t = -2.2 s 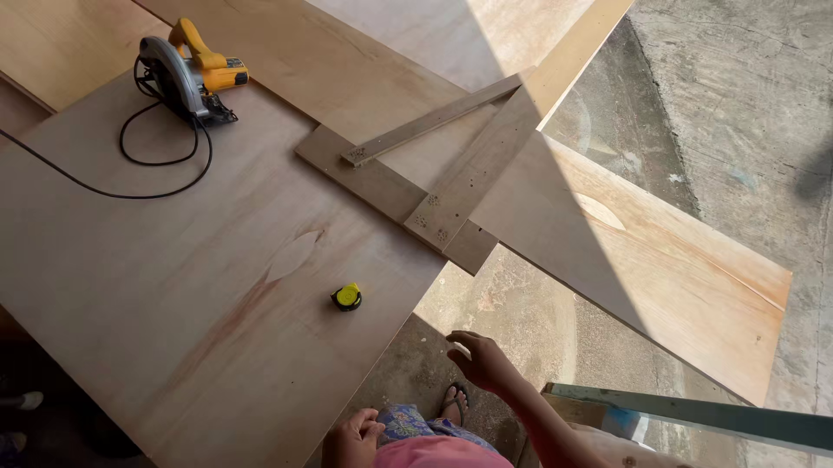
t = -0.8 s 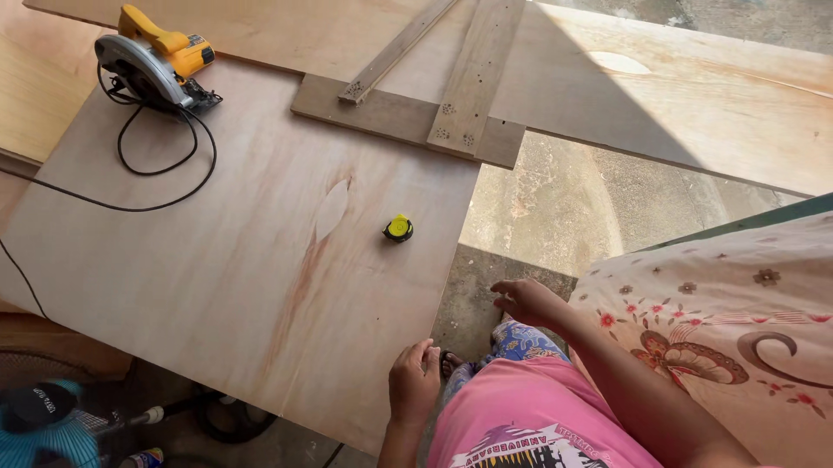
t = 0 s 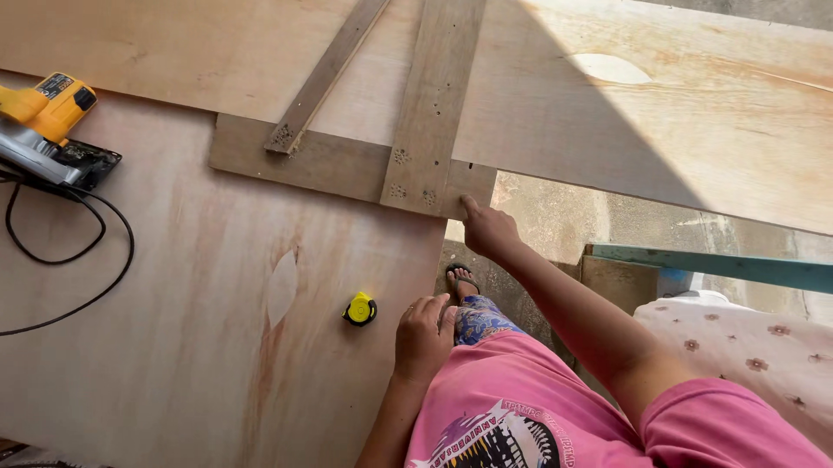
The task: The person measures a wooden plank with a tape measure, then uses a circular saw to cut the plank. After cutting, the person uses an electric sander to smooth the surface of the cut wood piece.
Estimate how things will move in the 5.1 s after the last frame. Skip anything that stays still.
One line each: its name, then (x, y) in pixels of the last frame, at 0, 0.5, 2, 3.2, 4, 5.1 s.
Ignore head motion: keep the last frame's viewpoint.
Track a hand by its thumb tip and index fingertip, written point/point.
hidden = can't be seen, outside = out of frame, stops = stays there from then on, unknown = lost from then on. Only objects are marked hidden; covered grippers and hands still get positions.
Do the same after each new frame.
yellow and black tape measure: (361, 309) (361, 309) (521, 197) (608, 178) (599, 178) (598, 175)
left hand: (452, 306)/(449, 294) (440, 268)/(436, 257) (508, 195)/(504, 191) (454, 159)/(453, 143) (450, 161)/(458, 156) (451, 160)/(459, 154)
right hand: (466, 224)/(465, 203) (467, 223)/(467, 206) (513, 196)/(512, 188) (594, 173)/(597, 175) (585, 175)/(587, 177) (583, 176)/(587, 178)

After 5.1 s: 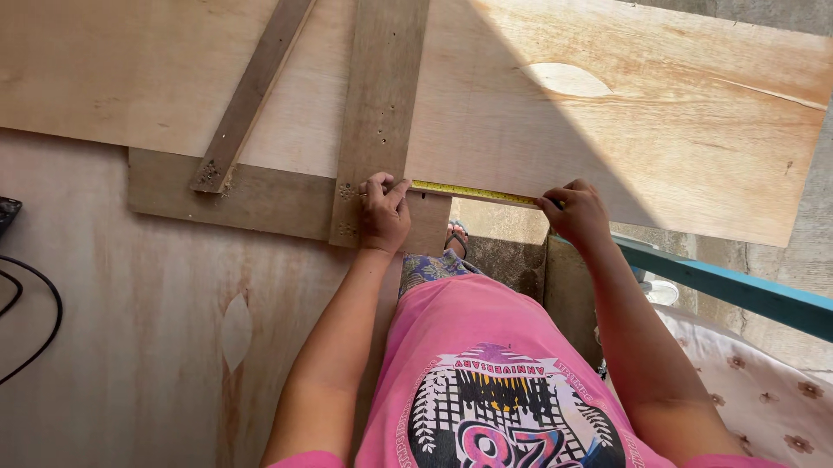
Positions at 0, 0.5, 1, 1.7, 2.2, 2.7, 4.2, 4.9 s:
yellow and black tape measure: (554, 203) (555, 203) (554, 202) (559, 204) (568, 193) (550, 204) hidden (320, 286)
wooden T-square saw guide: (371, 130) (371, 130) (371, 130) (371, 130) (371, 130) (368, 133) (357, 146) (378, 118)
left hand: (400, 192)/(409, 185) (400, 194)/(409, 184) (399, 194)/(408, 185) (398, 194)/(399, 173) (389, 243)/(377, 220) (410, 246)/(405, 224) (287, 297)/(267, 296) (401, 219)/(337, 189)
right hand: (540, 199)/(544, 199) (540, 199)/(543, 199) (541, 199)/(543, 199) (545, 201)/(545, 201) (551, 196)/(553, 195) (537, 204)/(538, 203) (309, 307)/(300, 298) (446, 66)/(442, 78)

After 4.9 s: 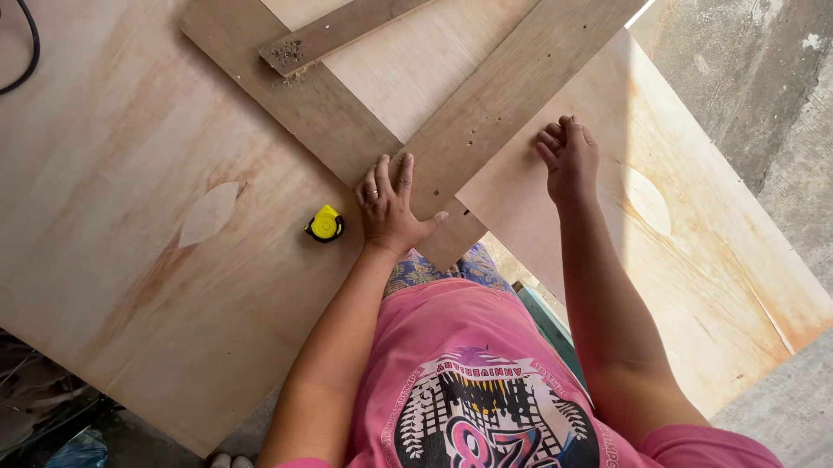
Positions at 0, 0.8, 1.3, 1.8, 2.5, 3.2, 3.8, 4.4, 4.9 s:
yellow and black tape measure: (325, 224) (325, 224) (325, 224) (325, 224) (327, 218) (449, 239) (583, 299) (572, 293) (571, 291)
left hand: (440, 216)/(407, 153) (439, 218)/(408, 155) (440, 216)/(410, 156) (446, 209)/(409, 152) (341, 222)/(309, 191) (451, 250)/(456, 216) (474, 196)/(485, 191) (472, 197)/(476, 193) (472, 193)/(475, 193)
right hand: (575, 114)/(561, 120) (571, 119)/(560, 121) (580, 102)/(577, 92) (702, 5)/(652, 9) (402, 206)/(394, 203) (426, 249)/(432, 198) (571, 287)/(568, 286) (560, 283)/(559, 284) (560, 282)/(557, 281)

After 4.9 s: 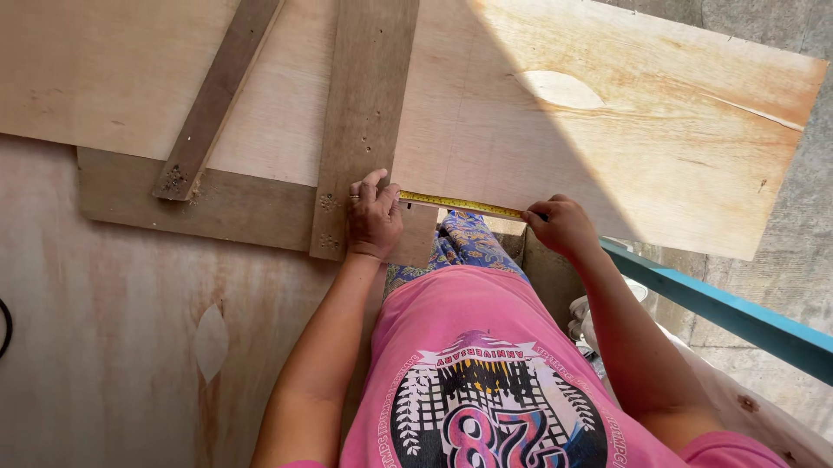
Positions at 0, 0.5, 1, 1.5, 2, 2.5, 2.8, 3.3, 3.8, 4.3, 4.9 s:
yellow and black tape measure: (539, 217) (547, 209) (597, 47) (586, 21) (584, 18) (588, 19) (587, 20) (622, 32) (364, 164) (235, 347) (226, 336)
left hand: (395, 193)/(397, 191) (395, 185)/(386, 159) (421, 38)/outside (432, 17)/outside (430, 17)/outside (432, 17)/outside (432, 17)/outside (406, 3)/outside (218, 254)/(218, 252) (216, 355)/(211, 353) (236, 380)/(209, 392)
right hand: (529, 213)/(527, 214) (536, 205)/(533, 205) (583, 44)/(579, 58) (573, 19)/(575, 30) (577, 15)/(574, 20) (573, 14)/(576, 24) (574, 14)/(577, 25) (598, 24)/(598, 36) (350, 174)/(349, 172) (235, 352)/(197, 352) (298, 342)/(273, 319)

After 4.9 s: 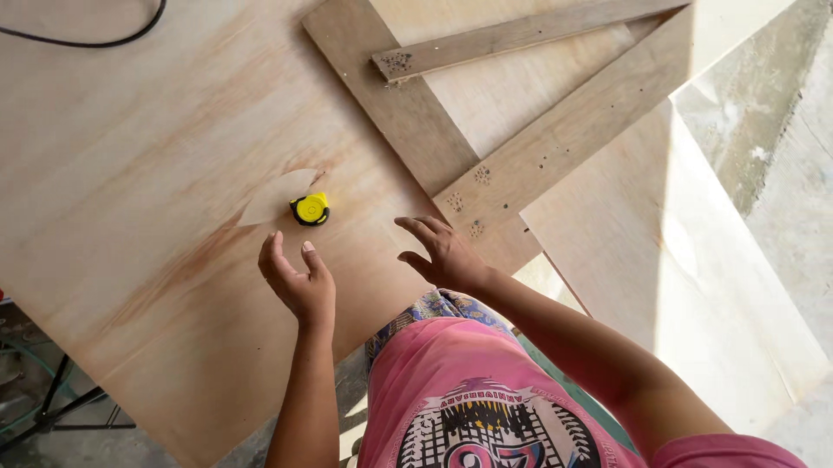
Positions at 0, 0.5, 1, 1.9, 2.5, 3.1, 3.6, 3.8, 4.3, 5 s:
yellow circular saw: hidden hidden hidden hidden outside outside outside outside outside (61, 24)
left hand: (304, 245)/(278, 234) (463, 301)/(465, 285) (414, 361)/(416, 344) (282, 343)/(280, 329) (263, 64)/(236, 45) (270, 56)/(214, 38) (267, 55)/(213, 40) (271, 64)/(218, 47) (294, 146)/(232, 124) (243, 161)/(239, 146)
right hand: (399, 257)/(399, 222) (476, 349)/(477, 336) (454, 371)/(452, 358) (313, 241)/(299, 228) outside outside outside outside outside outside

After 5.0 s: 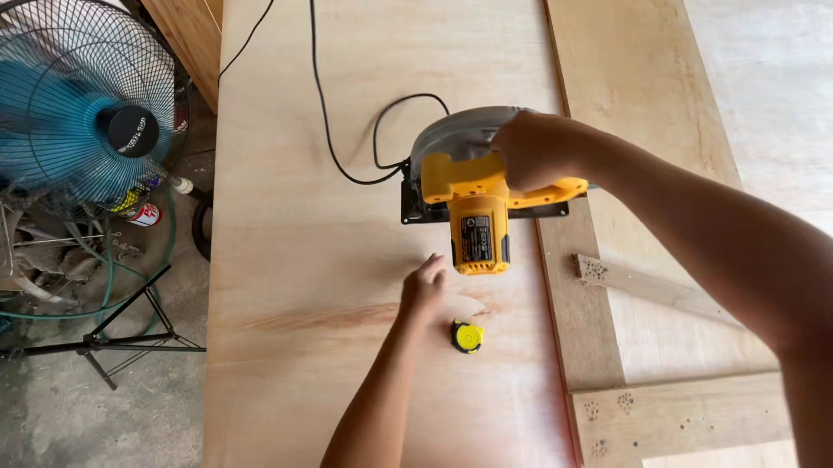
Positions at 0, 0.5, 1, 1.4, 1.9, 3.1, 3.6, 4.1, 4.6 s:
yellow circular saw: (482, 182) outside outside outside outside outside outside outside outside
left hand: (444, 272)/(444, 258) (355, 343)/(387, 347) outside/(618, 448) outside (699, 460)/(727, 454) (699, 452)/(732, 451) (698, 463)/(729, 452) (698, 462)/(730, 451) (688, 433)/(720, 420)
right hand: (517, 177)/(505, 167) outside outside outside outside outside outside outside outside

